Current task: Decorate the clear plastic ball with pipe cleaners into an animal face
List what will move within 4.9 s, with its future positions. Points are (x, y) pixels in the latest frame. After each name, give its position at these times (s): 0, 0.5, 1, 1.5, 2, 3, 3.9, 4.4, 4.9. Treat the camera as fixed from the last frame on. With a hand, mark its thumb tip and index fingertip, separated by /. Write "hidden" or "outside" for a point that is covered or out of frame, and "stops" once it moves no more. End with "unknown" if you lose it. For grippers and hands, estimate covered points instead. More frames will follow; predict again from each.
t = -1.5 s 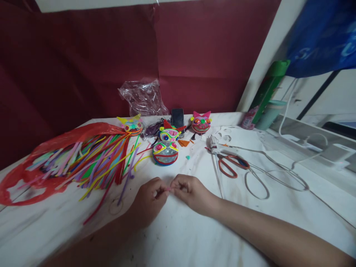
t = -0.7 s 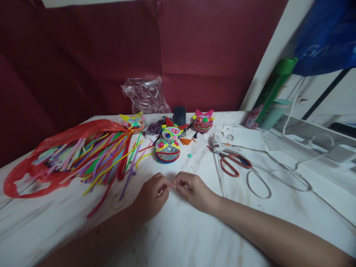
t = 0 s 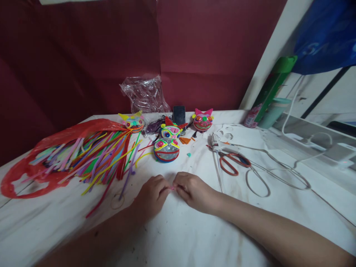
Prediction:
right hand: (178, 188)/(174, 194) (170, 182)/(173, 187) (177, 192)/(174, 199) (169, 184)/(172, 188) (176, 187)/(174, 194) (174, 187)/(172, 192) (173, 186)/(171, 190) (177, 184)/(174, 190) (170, 183)/(171, 188)

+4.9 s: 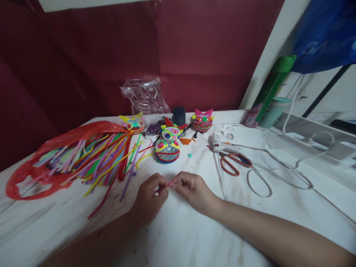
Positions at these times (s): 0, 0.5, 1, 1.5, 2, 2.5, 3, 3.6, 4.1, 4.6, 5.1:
right hand: (171, 184)/(171, 188) (173, 187)/(174, 193) (177, 185)/(175, 190) (176, 184)/(176, 190) (179, 191)/(175, 194) (170, 183)/(175, 189) (179, 191)/(174, 196) (178, 191)/(173, 194) (171, 187)/(172, 191) (177, 191)/(172, 194) (173, 187)/(171, 190)

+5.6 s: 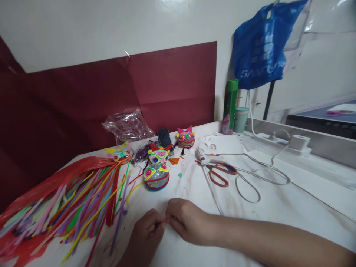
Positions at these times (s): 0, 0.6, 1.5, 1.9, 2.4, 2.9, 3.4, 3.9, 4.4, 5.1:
pink pipe cleaner: (166, 220) (164, 224) (166, 229) (164, 223) (167, 230) (165, 221) (167, 230) (164, 219) (166, 226) (165, 218)
left hand: (164, 224)/(161, 233) (163, 225)/(159, 237) (164, 235)/(165, 241) (162, 229)/(162, 238) (164, 235)/(164, 243) (162, 227)/(162, 235) (162, 236)/(166, 242) (161, 222)/(159, 232) (161, 226)/(161, 235) (163, 221)/(160, 229)
right hand: (171, 221)/(170, 229) (171, 224)/(167, 230) (165, 230)/(172, 235) (162, 222)/(169, 231) (168, 227)/(171, 237) (165, 220)/(170, 230) (169, 228)/(171, 238) (167, 219)/(168, 226) (170, 226)/(170, 232) (168, 219)/(169, 227)

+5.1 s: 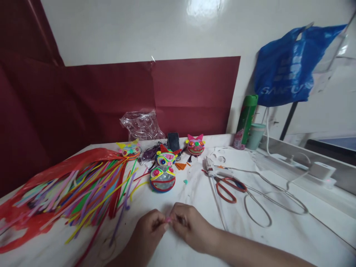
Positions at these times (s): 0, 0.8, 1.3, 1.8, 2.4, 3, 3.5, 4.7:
right hand: (173, 222)/(173, 229) (166, 219)/(172, 225) (173, 217)/(174, 225) (171, 224)/(171, 230) (173, 221)/(173, 229) (166, 220)/(172, 228) (167, 223)/(172, 233) (174, 222)/(171, 228)

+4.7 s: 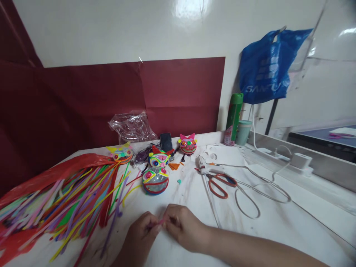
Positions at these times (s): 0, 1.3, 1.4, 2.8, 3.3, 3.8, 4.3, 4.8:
right hand: (167, 225)/(164, 231) (160, 222)/(163, 230) (161, 222)/(163, 230) (167, 226)/(166, 235) (159, 225)/(165, 229) (165, 224)/(167, 234) (159, 224)/(165, 230) (160, 218)/(168, 225)

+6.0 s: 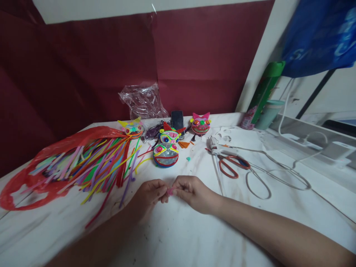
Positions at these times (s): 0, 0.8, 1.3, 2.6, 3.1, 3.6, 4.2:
right hand: (169, 192)/(172, 198) (170, 185)/(176, 192) (169, 187)/(173, 197) (169, 186)/(171, 192) (168, 186)/(170, 190) (169, 185)/(172, 191) (169, 189)/(171, 193)

